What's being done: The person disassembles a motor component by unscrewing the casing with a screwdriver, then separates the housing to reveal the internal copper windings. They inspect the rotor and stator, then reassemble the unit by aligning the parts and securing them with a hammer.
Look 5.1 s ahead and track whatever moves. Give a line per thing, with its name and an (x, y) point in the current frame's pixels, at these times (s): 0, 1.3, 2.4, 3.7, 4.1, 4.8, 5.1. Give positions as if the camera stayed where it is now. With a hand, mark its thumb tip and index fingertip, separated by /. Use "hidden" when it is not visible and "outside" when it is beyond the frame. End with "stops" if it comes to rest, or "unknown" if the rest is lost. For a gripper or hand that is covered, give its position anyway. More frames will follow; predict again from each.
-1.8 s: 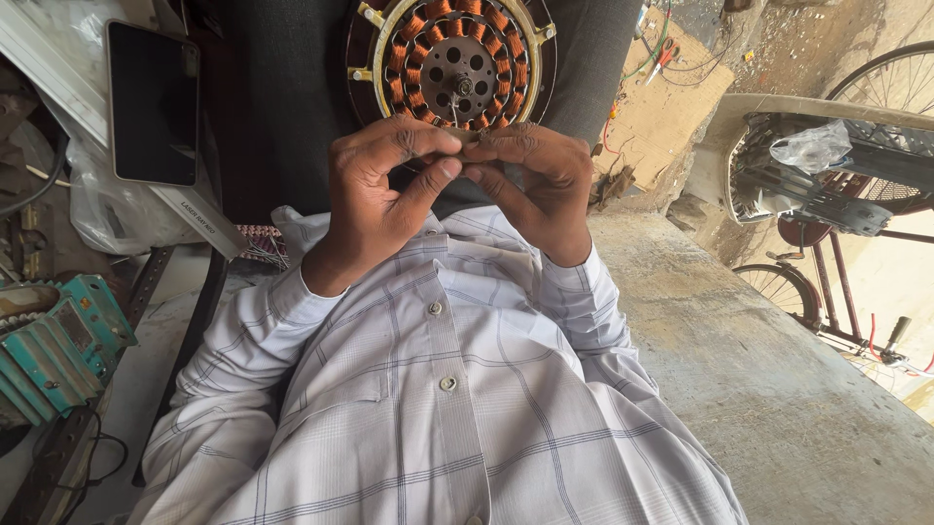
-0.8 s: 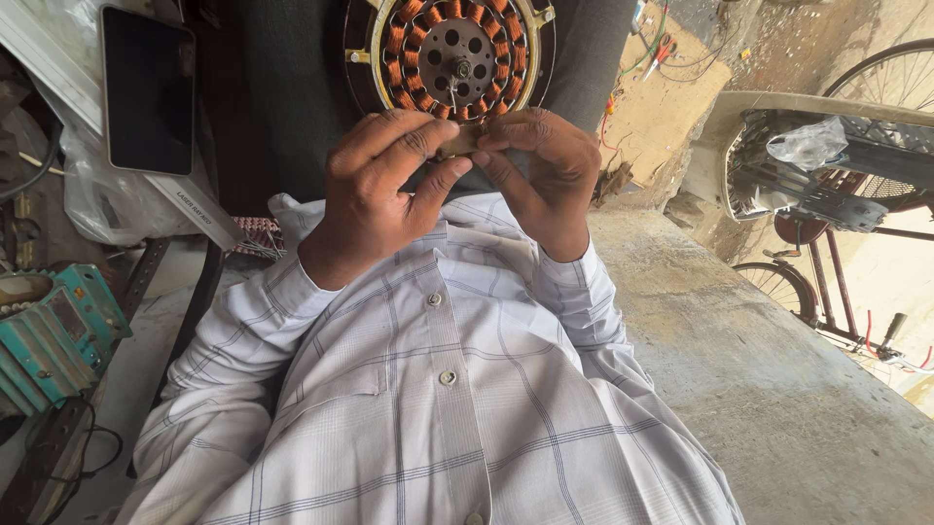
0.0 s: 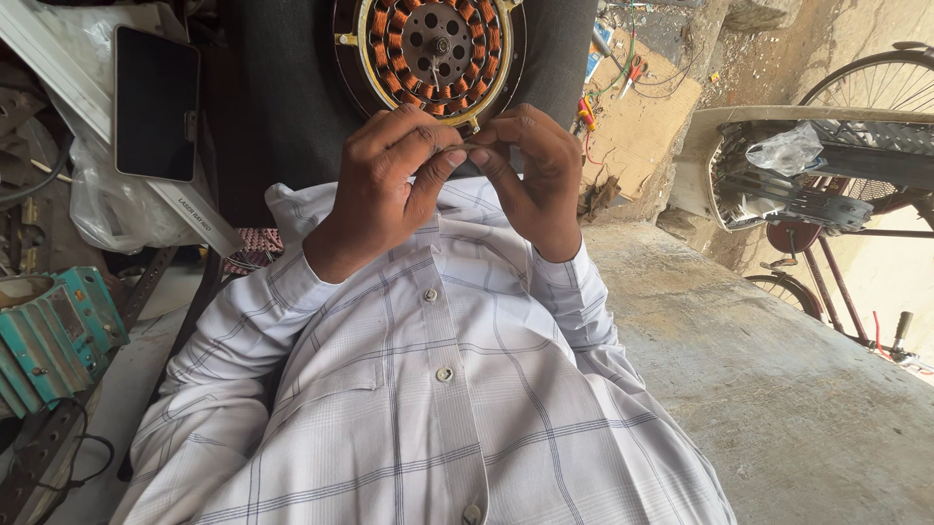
small brown sandpaper piece: (468, 146) (431, 39) (444, 58) hidden hidden hidden hidden
round motor with copper windings: (435, 41) (441, 37) (440, 48) (454, 47) (453, 41) (444, 38) (443, 46)
left hand: (466, 153)/(457, 141) (420, 22)/(419, 40) (436, 68)/(436, 30) (477, 108)/outside (484, 103)/outside (477, 97)/outside (444, 70)/(441, 33)
right hand: (467, 149)/(479, 137) (470, 84)/(523, 48) (450, 78)/(464, 39) (454, 53)/(468, 41) (466, 56)/(475, 44) (455, 47)/(462, 29) (452, 56)/(453, 32)

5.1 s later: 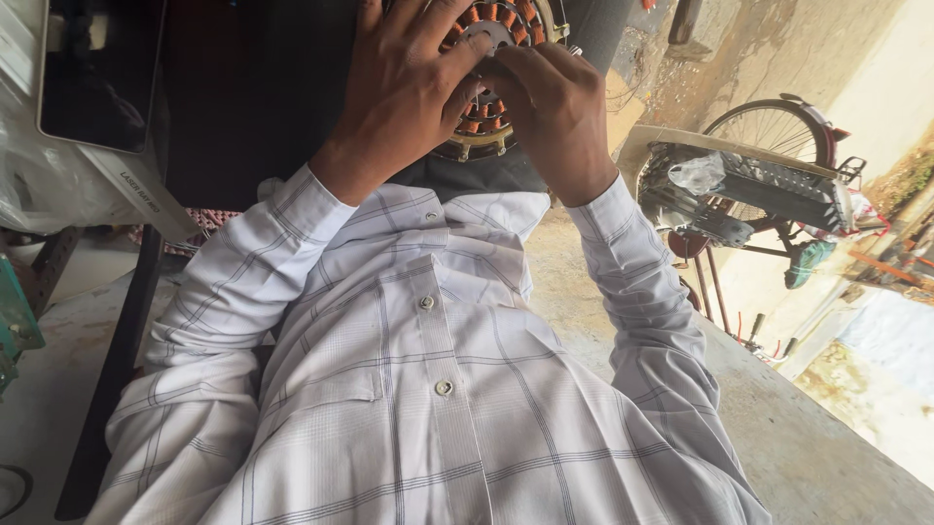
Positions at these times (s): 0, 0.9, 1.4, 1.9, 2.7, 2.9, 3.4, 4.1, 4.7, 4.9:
small brown sandpaper piece: hidden (490, 87) (480, 116) (486, 137) (476, 157) (475, 153) (461, 123) (480, 64) (474, 55) hidden
left hand: (471, 85)/(478, 49) (467, 83)/(458, 83) (471, 107)/(465, 101) (476, 144)/(475, 146) (484, 166)/(478, 168) (486, 167)/(475, 165) (448, 127)/(438, 126) (467, 70)/(446, 70) (467, 98)/(469, 23) (477, 114)/(476, 15)
right hand: (488, 75)/(498, 54) (510, 87)/(521, 57) (496, 116)/(489, 100) (484, 153)/(498, 152) (505, 179)/(495, 165) (480, 178)/(485, 165) (500, 109)/(498, 108) (515, 104)/(540, 78) (489, 87)/(488, 60) (492, 87)/(489, 63)

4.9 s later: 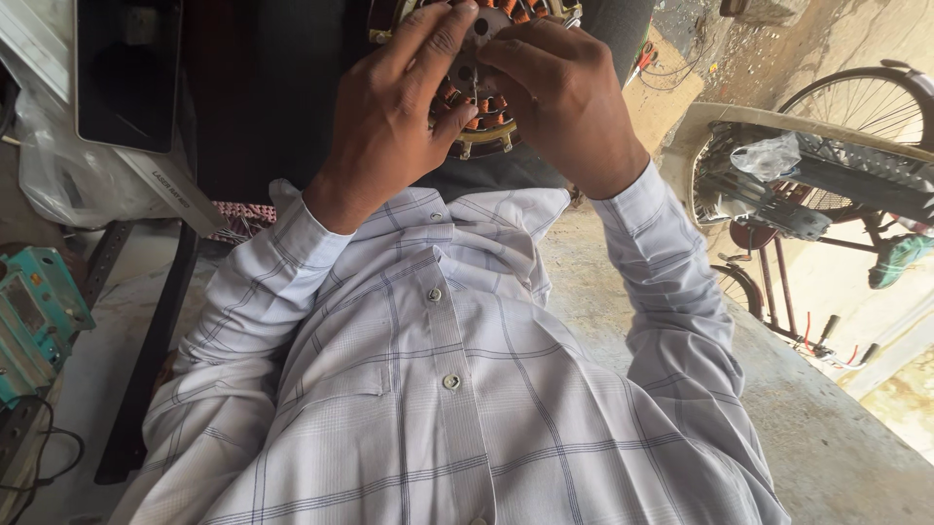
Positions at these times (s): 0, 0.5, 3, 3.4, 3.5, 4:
round motor with copper windings: (473, 55) (471, 61) (467, 90) (461, 88) (458, 85) (453, 80)
left hand: (480, 108)/(466, 5) (474, 109)/outside (497, 118)/(477, 58) (488, 123)/(467, 62) (479, 124)/(462, 47) (478, 121)/(463, 32)
right hand: (494, 79)/(486, 55) (489, 68)/(492, 47) (532, 62)/(530, 58) (508, 77)/(508, 62) (511, 84)/(520, 61) (500, 58)/(501, 51)

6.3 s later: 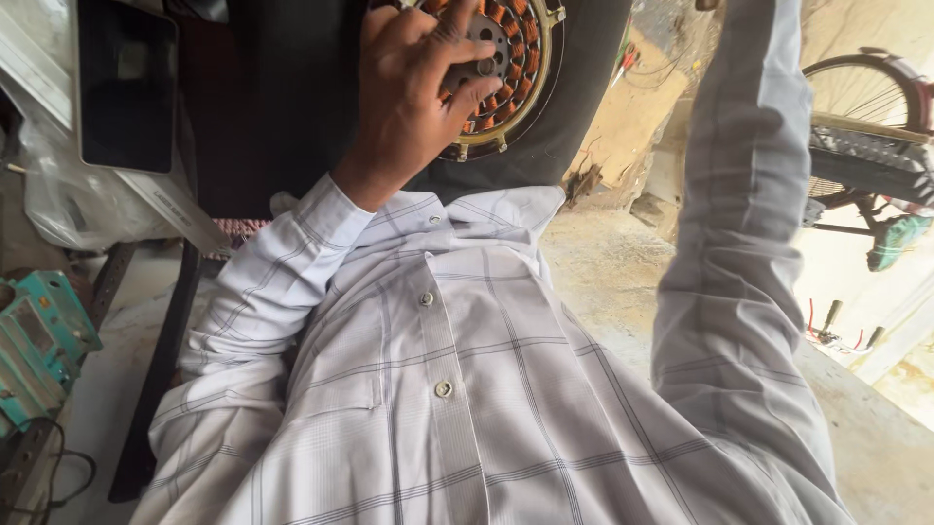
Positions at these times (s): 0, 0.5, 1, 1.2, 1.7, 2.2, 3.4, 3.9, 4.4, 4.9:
steel-headed hammer: hidden hidden hidden (591, 70) (570, 70) (589, 46) (590, 61) hidden hidden hidden
round motor with copper windings: (470, 58) (475, 52) (482, 52) (485, 56) (478, 57) (478, 55) (478, 55) (478, 29) (478, 38) (473, 45)
left hand: (494, 83)/outside (491, 83)/outside (492, 72)/outside (489, 71)/outside (495, 69)/outside (498, 66)/outside (507, 74)/outside (502, 58)/outside (493, 82)/(510, 12) (496, 83)/(486, 49)

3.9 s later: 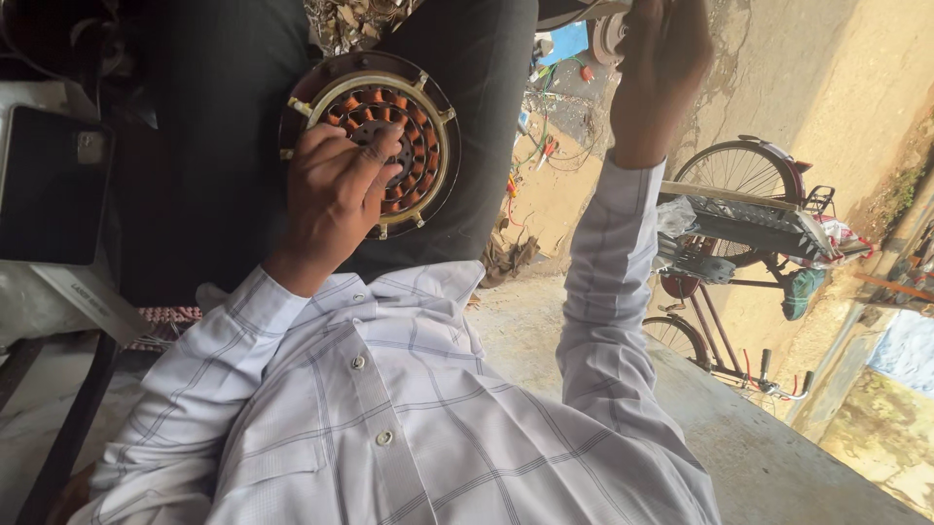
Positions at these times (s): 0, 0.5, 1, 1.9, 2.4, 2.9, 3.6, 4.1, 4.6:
left hand: (400, 166)/(406, 121) (394, 184)/(399, 134) (398, 184)/(387, 159) (242, 188)/(252, 182) unknown

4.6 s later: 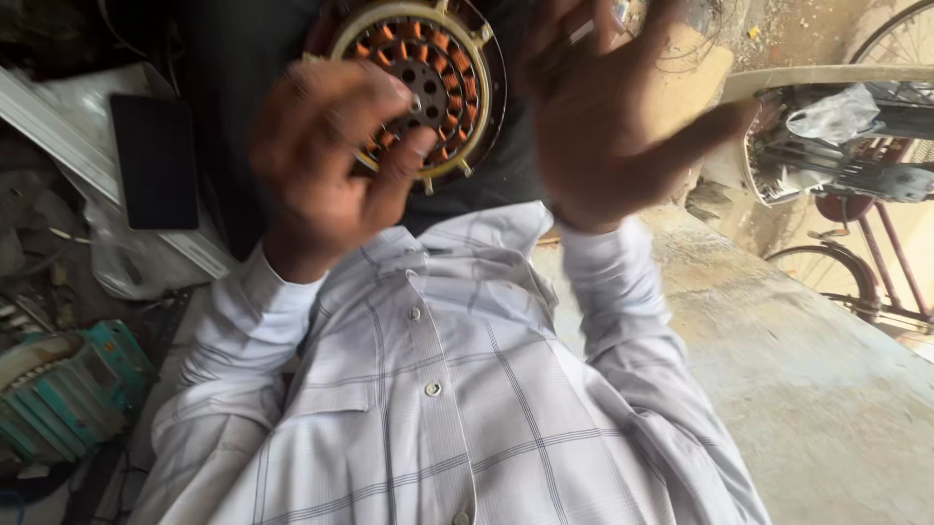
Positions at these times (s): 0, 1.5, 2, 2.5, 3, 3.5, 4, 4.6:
right hand: (802, 136)/outside (520, 19)/outside outside unknown

